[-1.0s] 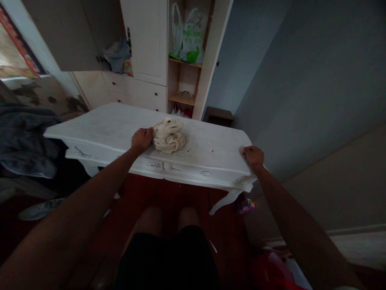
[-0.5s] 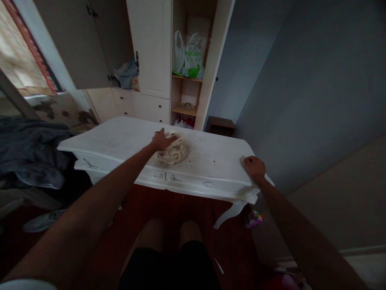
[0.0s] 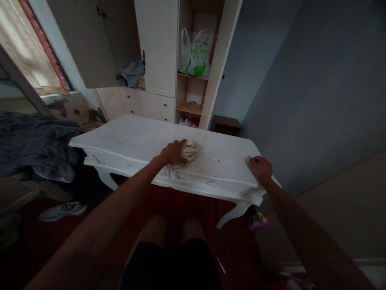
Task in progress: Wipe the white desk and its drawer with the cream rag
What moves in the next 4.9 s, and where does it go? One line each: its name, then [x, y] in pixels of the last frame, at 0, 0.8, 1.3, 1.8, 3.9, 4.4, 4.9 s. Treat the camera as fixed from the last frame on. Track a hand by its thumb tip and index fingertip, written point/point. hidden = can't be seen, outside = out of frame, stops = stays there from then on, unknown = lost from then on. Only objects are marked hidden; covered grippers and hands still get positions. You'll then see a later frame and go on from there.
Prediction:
cream rag: [187, 152] [187, 185] hidden hidden hidden [221, 197] [252, 204]
left hand: [186, 164]/[186, 141] [189, 189]/[180, 173] unknown

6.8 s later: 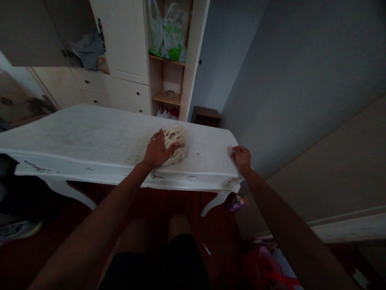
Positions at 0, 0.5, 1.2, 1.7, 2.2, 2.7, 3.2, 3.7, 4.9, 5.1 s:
left hand: [178, 144]/[164, 130] [142, 132]/[145, 134] [144, 131]/[146, 139] [143, 131]/[145, 139] [143, 131]/[145, 139] [142, 131]/[144, 139] [142, 131]/[144, 138] [141, 131]/[144, 138] [144, 133]/[146, 141] [143, 133]/[146, 141]
right hand: [236, 148]/[232, 150] [234, 145]/[232, 152] [231, 148]/[245, 139] [236, 149]/[244, 144] [236, 150]/[239, 147] [237, 149]/[238, 147] [235, 147]/[235, 152] [234, 147]/[233, 152] [231, 150]/[230, 155] [231, 151]/[230, 154]

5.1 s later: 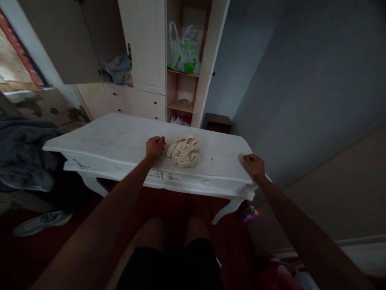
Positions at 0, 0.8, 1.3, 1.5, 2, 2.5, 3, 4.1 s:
cream rag: [185, 151] [185, 151] [185, 151] [185, 151] [185, 151] [185, 151] [179, 152] [236, 157]
right hand: [245, 156]/[243, 160] [246, 155]/[243, 159] [244, 156]/[241, 161] [244, 157]/[241, 161] [243, 157]/[241, 161] [230, 153]/[231, 150] [170, 162]/[175, 140] [237, 156]/[242, 149]

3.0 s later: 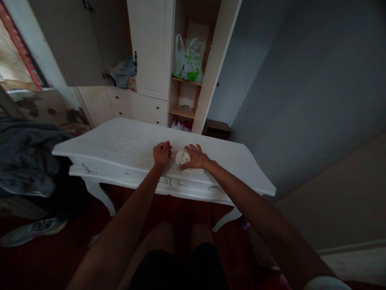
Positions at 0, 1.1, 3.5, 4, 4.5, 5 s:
cream rag: [187, 159] [241, 164] hidden hidden [247, 162] [242, 204]
white desk drawer: [212, 190] [212, 190] [216, 220] [216, 234] stops
left hand: [169, 142]/[171, 148] [169, 142]/[172, 148] [217, 252]/[219, 249] [227, 281]/[227, 280] [222, 282]/[224, 283] [195, 242]/[198, 242]
right hand: [179, 169]/[183, 147] [243, 163]/[247, 156] unknown

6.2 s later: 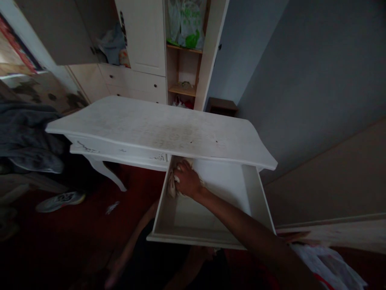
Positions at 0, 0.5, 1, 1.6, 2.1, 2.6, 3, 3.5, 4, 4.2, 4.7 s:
cream rag: [179, 178] [179, 207] [210, 211] [233, 201] [217, 177] [181, 175] [186, 180] [232, 180] [201, 171] [180, 173] [178, 188]
left hand: [214, 240]/[215, 249] [209, 247]/[211, 256] [218, 248]/[212, 252] [214, 248]/[207, 257] [216, 248]/[212, 256] [214, 248]/[213, 253] [212, 249]/[213, 248] [212, 248]/[212, 252] [213, 247]/[212, 251] [213, 240]/[214, 245] [210, 239]/[212, 237]
right hand: [174, 182]/[172, 173] [174, 219]/[170, 218] [213, 224]/[204, 215] [230, 200]/[232, 183] [216, 173]/[220, 166] [177, 174]/[178, 165] [185, 175]/[184, 165] [236, 169]/[239, 168] [209, 158]/[217, 157] [183, 160]/[189, 156] [175, 183]/[173, 174]

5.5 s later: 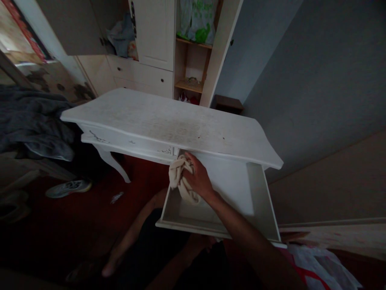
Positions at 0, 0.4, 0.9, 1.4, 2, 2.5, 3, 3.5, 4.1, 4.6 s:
cream rag: [183, 177] [170, 185] [182, 213] [239, 220] [244, 180] [240, 179] [236, 201] [210, 184] [190, 179] [194, 201]
white desk drawer: [220, 200] [220, 200] [221, 198] [216, 197] [211, 197] [212, 197] [212, 196] [214, 196] [219, 198] [221, 198]
right hand: [185, 170]/[183, 153] [174, 181]/[163, 176] [189, 216]/[174, 220] [246, 228]/[235, 230] [241, 179]/[238, 182] [239, 170]/[237, 168] [235, 188]/[237, 184] [208, 177]/[206, 173] [184, 180]/[180, 177] [191, 213]/[182, 218]

